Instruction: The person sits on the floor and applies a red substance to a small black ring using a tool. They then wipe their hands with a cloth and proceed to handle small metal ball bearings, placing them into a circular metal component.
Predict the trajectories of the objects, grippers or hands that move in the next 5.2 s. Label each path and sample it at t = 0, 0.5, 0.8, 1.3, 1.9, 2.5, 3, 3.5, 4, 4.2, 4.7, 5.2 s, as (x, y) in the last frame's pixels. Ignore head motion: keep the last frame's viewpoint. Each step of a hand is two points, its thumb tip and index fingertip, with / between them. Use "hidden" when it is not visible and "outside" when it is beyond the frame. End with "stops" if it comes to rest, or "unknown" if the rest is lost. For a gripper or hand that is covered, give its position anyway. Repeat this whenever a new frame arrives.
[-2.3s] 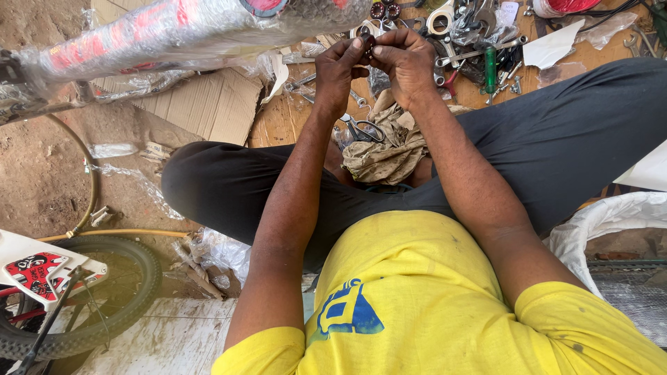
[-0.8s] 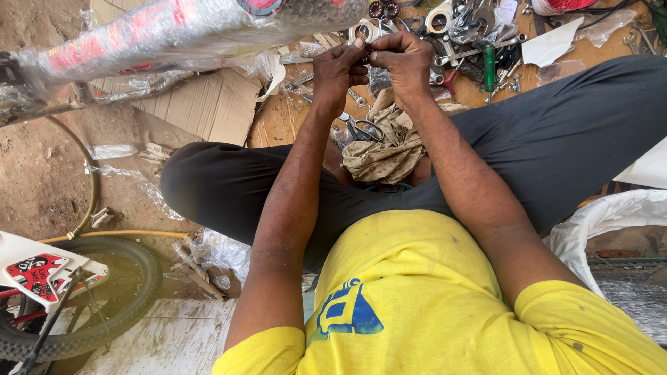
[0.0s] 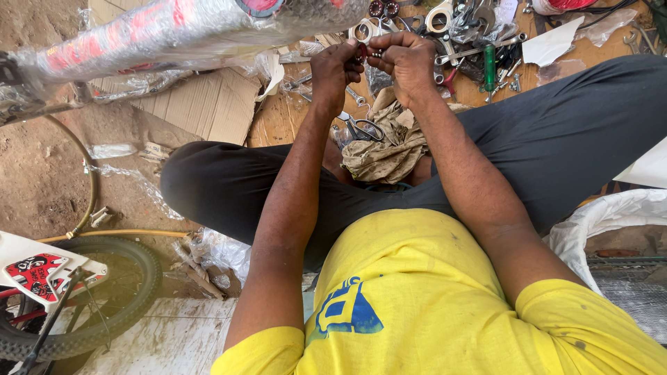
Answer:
small black ball bearing ring: (368, 50) (367, 53) (368, 51) (364, 54) (360, 53) (350, 61) hidden hidden hidden hidden hidden hidden
dirty beige cloth rag: (386, 147) (386, 147) (386, 147) (386, 147) (386, 147) (386, 147) (392, 156) (388, 144) (349, 65) (337, 68) (353, 65) (353, 75)
left hand: (351, 39)/(360, 52) (359, 41)/(364, 54) (361, 43)/(364, 56) (354, 40)/(361, 58) (352, 40)/(356, 54) (368, 57)/(356, 54) (371, 55)/(369, 60) (357, 48)/(349, 37) (318, 66)/(339, 55) (297, 60)/(317, 50) (339, 61)/(365, 51) (367, 72)/(367, 53)
right hand: (384, 54)/(379, 42) (375, 52)/(378, 44) (372, 53)/(377, 46) (380, 51)/(378, 44) (368, 55)/(371, 36) (401, 46)/(398, 35) (381, 132)/(370, 131) (377, 128)/(373, 129) (319, 87)/(329, 61) (310, 127)/(321, 79) (344, 65)/(353, 48) (344, 58)/(354, 39)

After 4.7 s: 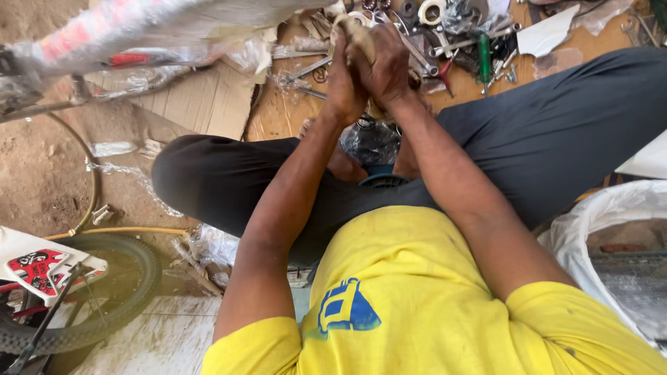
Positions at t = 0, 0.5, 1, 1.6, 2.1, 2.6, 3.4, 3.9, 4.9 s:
dirty beige cloth rag: (360, 44) (360, 56) (329, 60) (331, 56) (389, 80) (384, 62) (388, 40) outside (336, 49)
left hand: (346, 48)/(372, 39) (374, 61)/(375, 42) (338, 41)/(359, 48) (325, 48)/(331, 36) (387, 62)/(384, 60) (352, 42)/(346, 22) (387, 70)/(382, 71) (384, 127)/(384, 126) (453, 197)/(451, 198)
right hand: (351, 51)/(361, 34) (352, 44)/(362, 26) (357, 72)/(355, 30) (348, 97)/(347, 84) (378, 84)/(375, 40) (416, 32)/(410, 18) (411, 46)/(407, 24) (390, 13)/(394, 4) (337, 69)/(338, 61)

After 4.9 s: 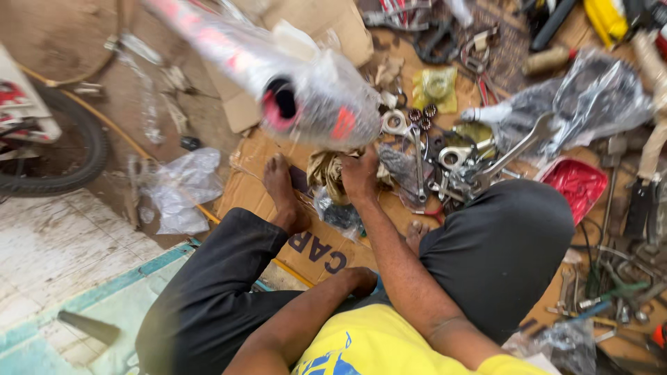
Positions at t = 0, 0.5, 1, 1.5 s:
dirty beige cloth rag: (336, 172) (300, 126) (284, 115) (309, 97)
left hand: (376, 289)/(374, 287) (293, 154)/(309, 148) (295, 104)/(296, 103) (354, 140)/(348, 135)
right hand: (342, 147)/(349, 138) (318, 141)/(305, 131) (284, 157)/(288, 140) (416, 51)/(420, 27)

